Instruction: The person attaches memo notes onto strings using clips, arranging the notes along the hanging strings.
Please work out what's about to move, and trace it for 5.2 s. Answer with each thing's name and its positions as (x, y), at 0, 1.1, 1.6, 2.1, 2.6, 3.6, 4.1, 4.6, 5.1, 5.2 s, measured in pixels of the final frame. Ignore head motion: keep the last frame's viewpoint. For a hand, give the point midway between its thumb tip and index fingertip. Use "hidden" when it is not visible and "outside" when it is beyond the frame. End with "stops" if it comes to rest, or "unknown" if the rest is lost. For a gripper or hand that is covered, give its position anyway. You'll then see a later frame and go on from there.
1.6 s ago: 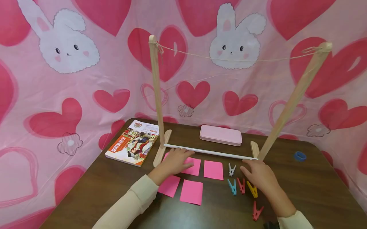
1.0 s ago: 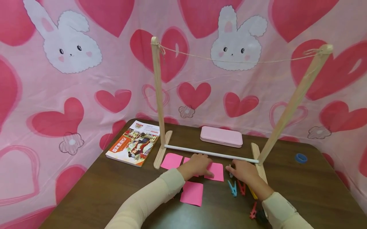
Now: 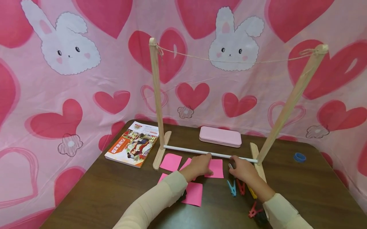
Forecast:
pink memo note: (216, 168) (197, 134) (177, 105) (171, 87) (172, 74) (172, 70) (168, 66) stops
gray clip: (232, 164) (220, 140) (201, 105) (190, 72) (177, 41) (171, 40) (170, 41) (169, 45) (168, 48) (168, 48)
left hand: (212, 170) (191, 136) (172, 110) (166, 93) (166, 81) (164, 77) (162, 73) stops
right hand: (232, 166) (218, 141) (201, 103) (187, 66) (175, 29) (167, 28) (165, 31) (163, 34) stops

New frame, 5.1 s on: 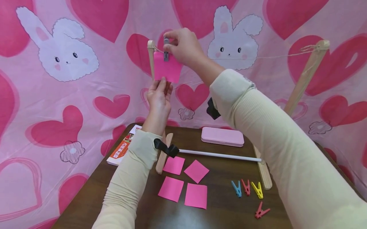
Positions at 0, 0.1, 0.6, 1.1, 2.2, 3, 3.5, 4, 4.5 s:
pink memo note: (196, 171) (196, 171) (196, 171) (196, 171) (196, 171) (201, 170) (203, 170) (206, 171) (206, 171)
left hand: (162, 74) (162, 75) (164, 76) (166, 79) (199, 140) (197, 172) (200, 172) stops
right hand: (162, 38) (162, 39) (165, 38) (176, 45) (234, 147) (236, 184) (233, 185) stops

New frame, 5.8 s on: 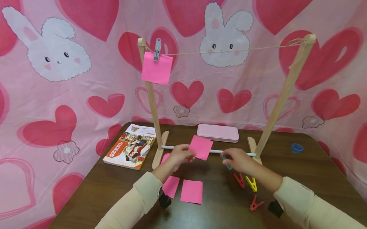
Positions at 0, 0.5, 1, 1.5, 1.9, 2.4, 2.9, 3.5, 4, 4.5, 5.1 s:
pink memo note: (201, 148) (194, 119) (191, 102) (190, 88) (190, 80) (188, 71) (186, 70) (185, 70) stops
blue clip: (227, 163) (223, 134) (213, 105) (202, 76) (193, 50) (190, 45) (187, 49) (185, 52) stops
left hand: (196, 152) (190, 125) (187, 107) (183, 94) (182, 86) (178, 80) (177, 79) (176, 78) (176, 79) (176, 78) (179, 82)
right hand: (222, 161) (220, 132) (209, 97) (198, 64) (189, 32) (185, 27) (182, 33) (181, 39) (180, 38) (181, 41) (187, 40)

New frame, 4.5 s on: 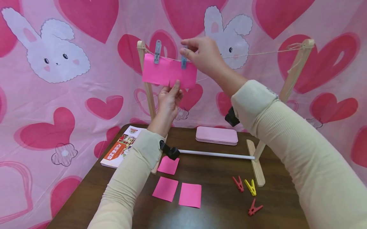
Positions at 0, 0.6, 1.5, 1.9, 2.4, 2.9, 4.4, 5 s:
pink memo note: (190, 195) (190, 195) (190, 195) (190, 195) (192, 195) (192, 196) (194, 200) (205, 201)
red clip: (239, 184) (239, 184) (239, 184) (239, 184) (239, 186) (240, 187) (240, 186) (228, 170)
left hand: (176, 81) (178, 84) (195, 139) (193, 181) (194, 196) (192, 199) (194, 193) (200, 194)
right hand: (181, 44) (187, 44) (210, 138) (233, 166) (236, 184) (237, 183) (234, 181) (224, 172)

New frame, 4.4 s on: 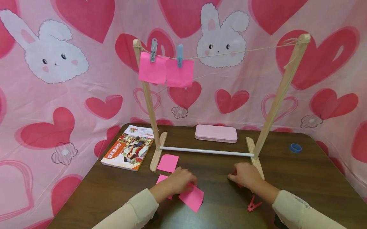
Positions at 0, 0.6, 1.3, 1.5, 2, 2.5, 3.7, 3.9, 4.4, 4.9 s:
pink memo note: (192, 197) (203, 198) (210, 140) (209, 129) (209, 102) (208, 85) (206, 73) stops
red clip: (239, 183) (226, 167) (230, 133) (231, 124) (231, 93) (222, 60) (207, 53) (207, 54) (207, 55) (207, 58)
left hand: (194, 191) (199, 192) (202, 141) (201, 130) (200, 105) (199, 86) (197, 73) (197, 72) (197, 72) (195, 75)
right hand: (233, 178) (223, 170) (228, 132) (229, 120) (231, 86) (221, 45) (205, 39) (205, 40) stops

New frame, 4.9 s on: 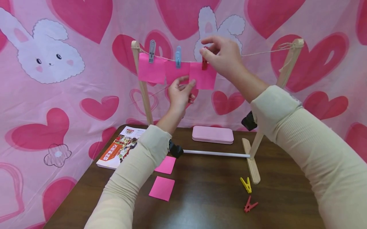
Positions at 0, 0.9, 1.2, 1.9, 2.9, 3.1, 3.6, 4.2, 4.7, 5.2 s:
pink memo note: (166, 165) (166, 165) (166, 165) (166, 165) (169, 165) (170, 165) (172, 163) (174, 164) (177, 162) (177, 163)
left hand: (193, 77) (189, 87) (189, 101) (180, 146) (163, 167) (163, 168) (166, 164) (165, 161) stops
right hand: (201, 43) (211, 49) (219, 72) (235, 138) (244, 180) stops

